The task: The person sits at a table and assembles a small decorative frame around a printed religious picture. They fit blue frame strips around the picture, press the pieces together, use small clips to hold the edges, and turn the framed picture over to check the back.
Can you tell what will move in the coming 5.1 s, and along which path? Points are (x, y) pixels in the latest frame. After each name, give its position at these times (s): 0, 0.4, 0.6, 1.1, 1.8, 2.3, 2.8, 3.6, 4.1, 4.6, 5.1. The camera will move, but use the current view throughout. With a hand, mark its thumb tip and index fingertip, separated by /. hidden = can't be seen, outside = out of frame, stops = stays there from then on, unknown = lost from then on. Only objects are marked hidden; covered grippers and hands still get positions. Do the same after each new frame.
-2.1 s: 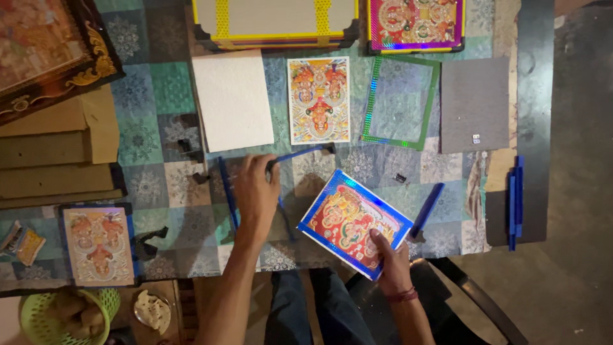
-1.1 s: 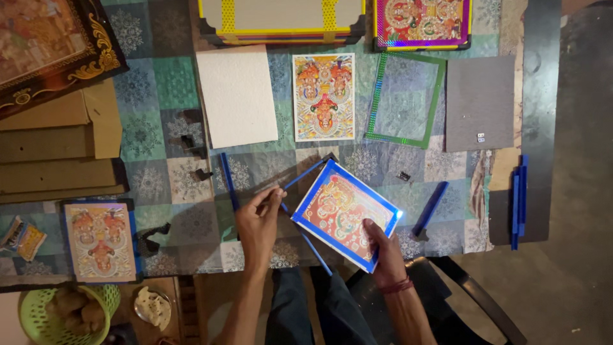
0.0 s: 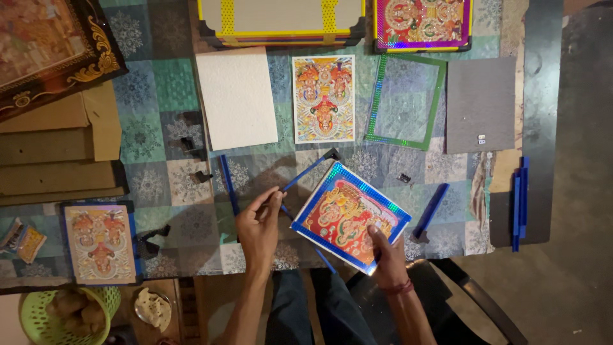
red religious picture with blue border and backing: (351, 218) (357, 219) (363, 226) (350, 264) (358, 243) (350, 240) (354, 223) (345, 213) (347, 213) (348, 205) (343, 198)
short blue frame strip with black corner: (308, 172) (289, 170) (285, 169) (286, 170) (286, 170) (286, 170) (286, 170) (295, 173) (296, 173) (299, 172) (301, 160)
long blue frame strip: (311, 243) (294, 227) (292, 224) hidden hidden hidden (290, 221) (309, 247) (311, 245) (313, 241) (322, 239)
left hand: (278, 197)/(275, 187) (265, 193)/(264, 186) (262, 195)/(256, 188) (295, 233)/(298, 219) (313, 209)/(314, 195) (311, 198)/(313, 194) (268, 186)/(257, 178) (272, 203)/(268, 193) (274, 203)/(271, 194) (278, 200)/(272, 192) (275, 194)/(276, 185)
right hand: (373, 229)/(369, 217) (379, 232)/(378, 227) (379, 241)/(382, 235) (379, 284)/(371, 257) (379, 253)/(377, 244) (372, 240)/(368, 236) (374, 227)/(370, 222) (367, 221)/(365, 217) (369, 222)/(366, 214) (371, 213)/(367, 205) (369, 208)/(362, 198)

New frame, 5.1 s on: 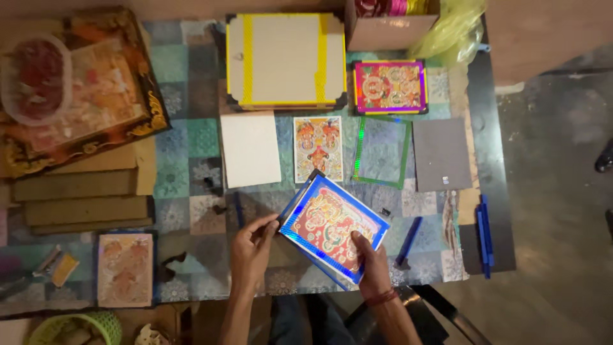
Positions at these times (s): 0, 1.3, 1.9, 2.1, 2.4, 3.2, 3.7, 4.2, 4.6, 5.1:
red religious picture with blue border and backing: (334, 228) (359, 216) (385, 264) (386, 280) (381, 291) (376, 296) (369, 292) (367, 295) (355, 295) (348, 278)
short blue frame strip with black corner: (298, 195) (315, 159) (316, 221) (314, 239) (307, 251) (297, 257) (293, 256) (288, 259) (288, 256) (290, 245)
long blue frame strip: (316, 265) (266, 264) (285, 262) (295, 261) (291, 271) hidden hidden (240, 310) (248, 315) (263, 303)
left hand: (276, 223)/(277, 216) (245, 188)/(258, 189) (334, 186)/(340, 167) (328, 206)/(333, 189) (324, 216)/(329, 197) (318, 223)/(320, 205) (308, 223)/(312, 210) (306, 225)/(307, 204) (304, 216)/(305, 206) (295, 206)/(300, 208)
right hand: (357, 236)/(351, 229) (386, 236)/(384, 219) (420, 267)/(420, 246) (417, 275)/(414, 258) (420, 281)/(420, 258) (417, 292)/(410, 270) (406, 291)/(400, 283) (406, 292)/(397, 281) (400, 291)/(385, 278) (385, 265)/(376, 268)

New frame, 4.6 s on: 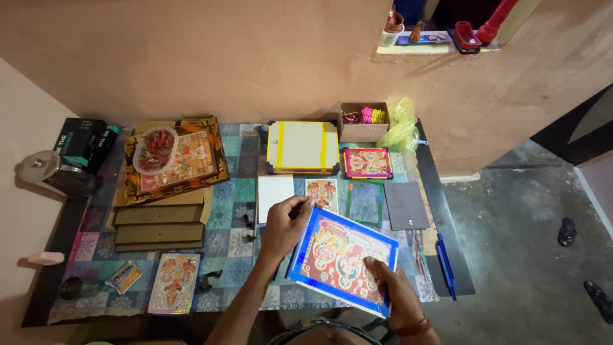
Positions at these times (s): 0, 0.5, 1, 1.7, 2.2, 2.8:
red religious picture with blue border and backing: (343, 261) (339, 263) (346, 259) (354, 264) (351, 288) (341, 269)
short blue frame strip with black corner: (301, 241) (301, 244) (313, 236) (332, 247) (326, 281) (297, 252)
long blue frame strip: (276, 271) (284, 273) (288, 255) hidden hidden (288, 260)
left hand: (313, 201)/(313, 204) (307, 203)/(309, 210) (308, 203)/(319, 205) (324, 231)/(328, 215) (317, 258)/(321, 247) (294, 242)/(292, 237)
right hand: (372, 261)/(363, 260) (365, 262)/(360, 267) (367, 260)/(354, 258) (369, 260)/(354, 259) (364, 282)/(346, 288) (382, 256)/(352, 255)

